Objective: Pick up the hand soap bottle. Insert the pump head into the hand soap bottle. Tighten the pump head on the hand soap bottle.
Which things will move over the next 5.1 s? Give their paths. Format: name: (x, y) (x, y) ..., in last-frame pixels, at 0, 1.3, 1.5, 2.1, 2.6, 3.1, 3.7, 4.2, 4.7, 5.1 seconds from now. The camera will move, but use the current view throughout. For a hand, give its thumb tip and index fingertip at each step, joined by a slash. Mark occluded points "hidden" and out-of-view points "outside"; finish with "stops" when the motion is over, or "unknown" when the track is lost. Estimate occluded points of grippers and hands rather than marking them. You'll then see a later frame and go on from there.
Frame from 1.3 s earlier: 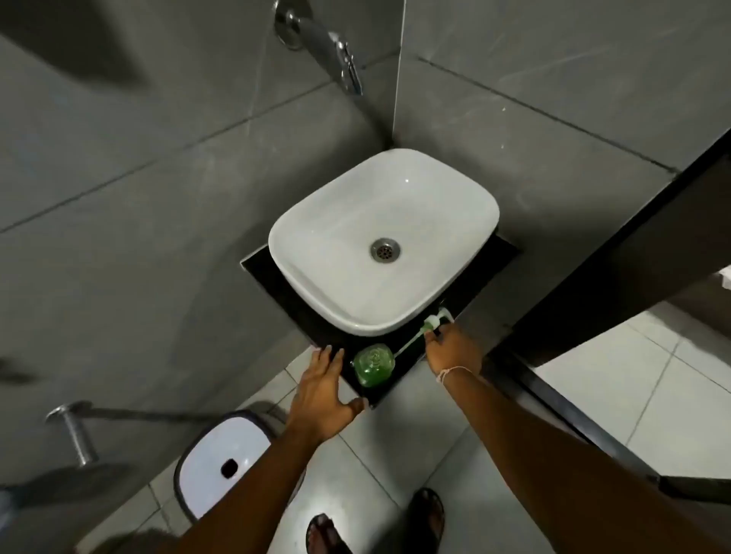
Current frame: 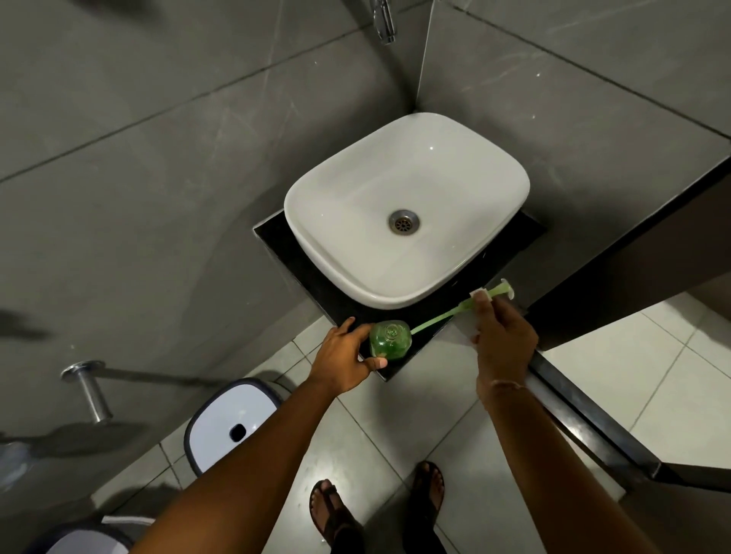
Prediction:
white pump head with tube: (484, 297) (395, 331) (396, 332) (398, 331) (399, 326) (396, 329) (391, 330) (396, 333) (394, 331) (394, 326)
right hand: (479, 295)/(472, 297) (377, 342)/(399, 328) (385, 342)/(388, 317) (387, 342)/(391, 318) (386, 343)/(405, 336) (378, 342)/(406, 346) (380, 340)/(402, 336) (392, 339)/(380, 325) (383, 351)/(387, 312) (381, 349)/(392, 314)

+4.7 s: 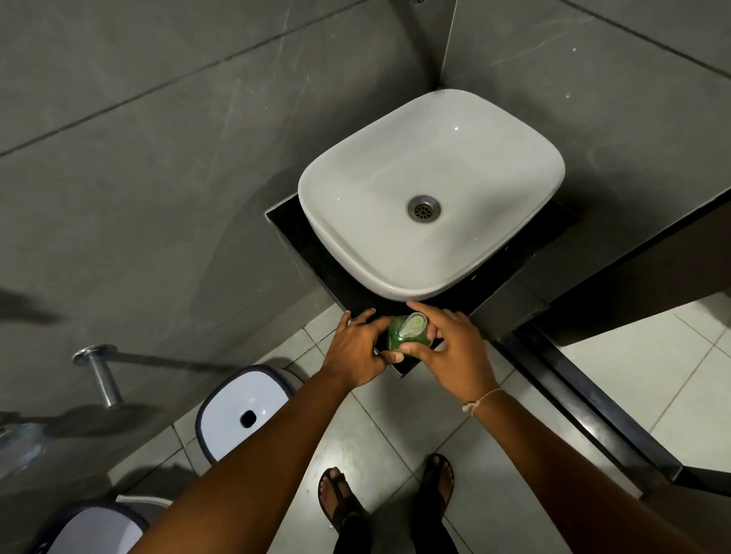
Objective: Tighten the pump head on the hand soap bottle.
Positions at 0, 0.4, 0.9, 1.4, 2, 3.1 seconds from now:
right hand: (401, 347)/(406, 304) (400, 344)/(411, 307) (405, 338)/(421, 328) (398, 335)/(418, 326) (411, 339)/(415, 321) (421, 318)/(414, 298)

